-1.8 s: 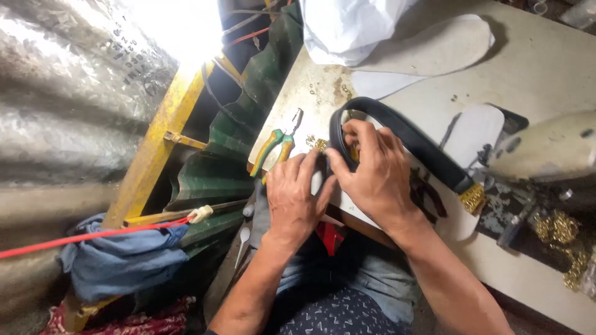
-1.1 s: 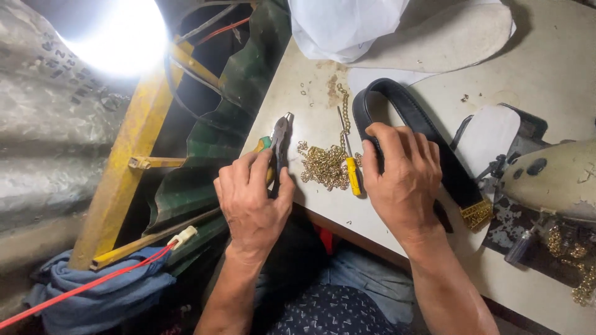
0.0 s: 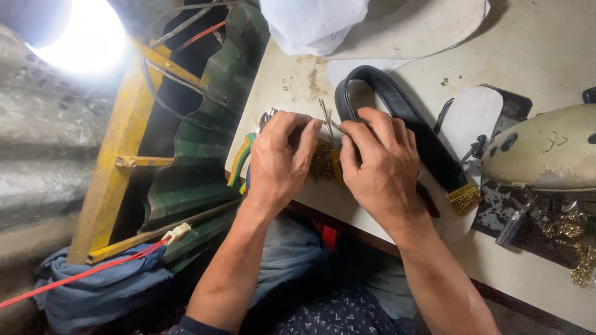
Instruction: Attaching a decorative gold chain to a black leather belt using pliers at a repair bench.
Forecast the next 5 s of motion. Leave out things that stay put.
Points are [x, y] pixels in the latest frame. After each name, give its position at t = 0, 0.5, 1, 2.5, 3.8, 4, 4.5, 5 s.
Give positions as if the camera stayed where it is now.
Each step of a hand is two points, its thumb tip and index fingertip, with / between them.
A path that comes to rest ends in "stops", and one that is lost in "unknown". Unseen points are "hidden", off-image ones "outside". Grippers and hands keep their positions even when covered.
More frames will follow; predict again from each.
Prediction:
gold chain length: [325, 116] [290, 136] [259, 117] [332, 168] outside hidden hidden hidden
left hand: [315, 120]/[315, 129] [273, 124]/[285, 128] [208, 118]/[232, 115] [307, 176]/[321, 170] [300, 203]/[304, 194] [293, 196]/[296, 186] [302, 207]/[303, 202] [284, 211]/[287, 205]
right hand: [347, 136]/[344, 127] [332, 168]/[343, 156] [319, 176]/[327, 171] [349, 154]/[351, 146] outside outside/[588, 259] [328, 194]/[326, 189] [314, 170]/[318, 168]

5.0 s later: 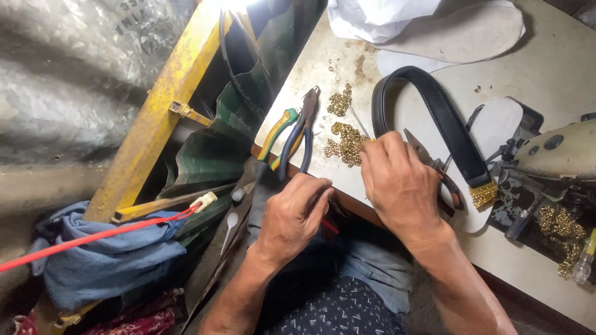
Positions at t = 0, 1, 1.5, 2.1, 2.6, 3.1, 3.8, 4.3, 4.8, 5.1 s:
gold chain length: hidden hidden [370, 156] [427, 149] [445, 202] [410, 213] outside outside [584, 248] hidden
left hand: [332, 189]/[335, 184] [336, 176]/[350, 158] [359, 161]/[359, 156] [344, 164]/[351, 155] [351, 147]/[349, 146] [418, 176]/[425, 176] [339, 177]/[342, 168] [338, 169]/[335, 159] [346, 164]/[346, 155] [352, 156]/[353, 159]
right hand: [364, 152]/[366, 151] [388, 102]/[390, 97] [374, 172]/[370, 148] [430, 171]/[420, 155] [470, 204]/[471, 186] [429, 210]/[432, 171] outside outside [586, 258]/outside [511, 241]/[520, 233]

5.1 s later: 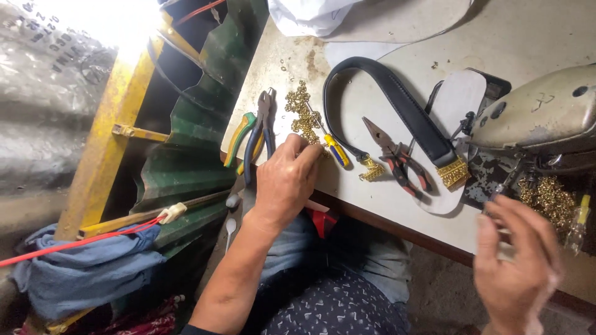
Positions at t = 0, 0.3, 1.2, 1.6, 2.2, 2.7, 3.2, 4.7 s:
gold chain length: hidden [308, 147] [318, 164] [513, 249] outside outside hidden hidden
short gold chain piece: hidden hidden hidden hidden [302, 139] [306, 141] [311, 153] [298, 137]
left hand: [311, 150]/[312, 152] [306, 140]/[305, 139] [295, 165]/[295, 158] [305, 148]/[300, 147] [286, 130]/[287, 130] [288, 134]/[288, 130] [300, 156]/[304, 147] [292, 152]/[296, 150]
right hand: [483, 216]/[491, 207] [391, 219]/[388, 205] [363, 197]/[351, 164] [580, 215]/[572, 222] outside outside/[593, 222] [405, 228]/[384, 213] [331, 137]/[328, 113]

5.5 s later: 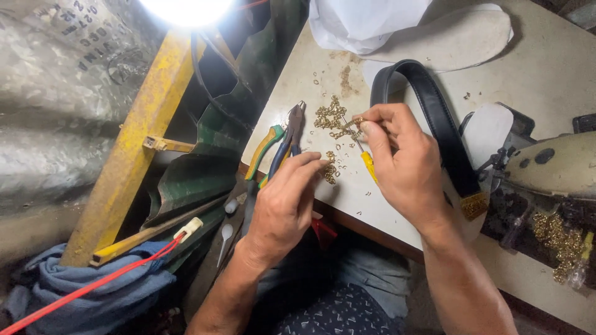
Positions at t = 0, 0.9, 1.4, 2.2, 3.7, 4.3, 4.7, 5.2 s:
gold chain length: [348, 130] [374, 135] [335, 159] [528, 248] hidden hidden hidden hidden
gold chain length: [329, 114] [329, 114] [329, 114] [329, 114] [327, 114] [355, 87] [377, 94] [350, 144]
left hand: [313, 177]/[326, 162] [344, 133]/[357, 114] [311, 181]/[327, 143] [319, 225]/[331, 211] [296, 234]/[301, 222] [301, 225]/[306, 212] [304, 211]/[312, 189] [307, 173]/[337, 147]
right hand: [370, 123]/[368, 119] [412, 135]/[411, 126] [372, 149]/[338, 138] [555, 263]/[543, 241] [328, 124]/[341, 129] [378, 73]/[379, 69] [414, 86]/[408, 80] [395, 122]/[389, 119]

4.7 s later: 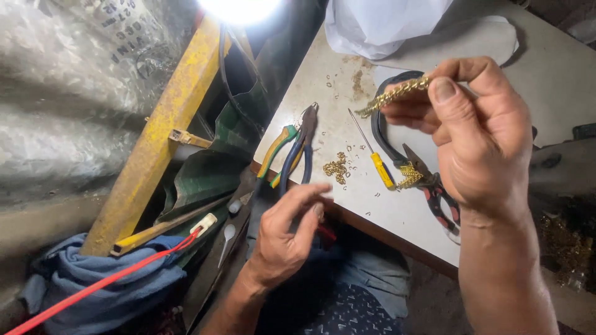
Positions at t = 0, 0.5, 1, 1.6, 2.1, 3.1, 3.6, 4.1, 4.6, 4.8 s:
gold chain length: [395, 94] [364, 143] [390, 138] [388, 143] [400, 142] [404, 151] [413, 114] [370, 86] [365, 93] [365, 93]
left hand: [319, 207]/[327, 186] [322, 170]/[351, 146] [318, 170]/[347, 148] [344, 171]/[349, 143] [341, 177]/[355, 148] [347, 191]/[364, 154] [342, 181]/[351, 155] [316, 208]/[327, 194] [314, 211]/[324, 197] [314, 211]/[324, 198]
right hand: [435, 86]/[428, 80] [412, 121]/[406, 119] [434, 104]/[432, 104] [431, 98]/[429, 100] [458, 98]/[447, 102] [450, 106]/[434, 108] [454, 81]/[438, 85] [380, 83]/[381, 77] [354, 144]/[345, 147] [351, 147]/[354, 156]

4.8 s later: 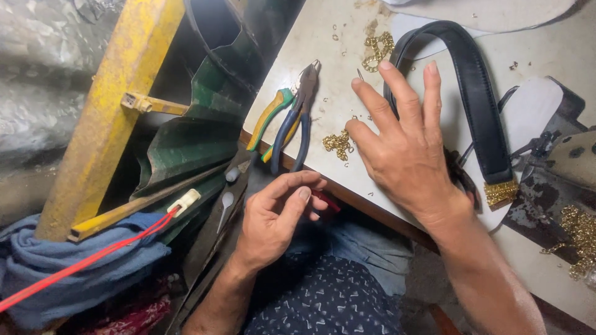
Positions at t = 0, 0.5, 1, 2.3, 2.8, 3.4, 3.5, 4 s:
short gold chain piece: [337, 143] [337, 143] [361, 144] [352, 138] [357, 148] [328, 143] stops
left hand: [308, 193]/[321, 177] [310, 192]/[321, 177] [314, 177]/[320, 161] [340, 154]/[339, 131] [352, 161]/[356, 142] [317, 154]/[317, 146] [313, 158]/[313, 148] [313, 161]/[317, 151]
right hand: [356, 119]/[359, 129] [360, 121]/[364, 132] [385, 148]/[388, 132] [378, 151]/[383, 135] [364, 160]/[375, 138] [372, 219]/[377, 201] [362, 214]/[372, 191] [340, 187]/[350, 161]

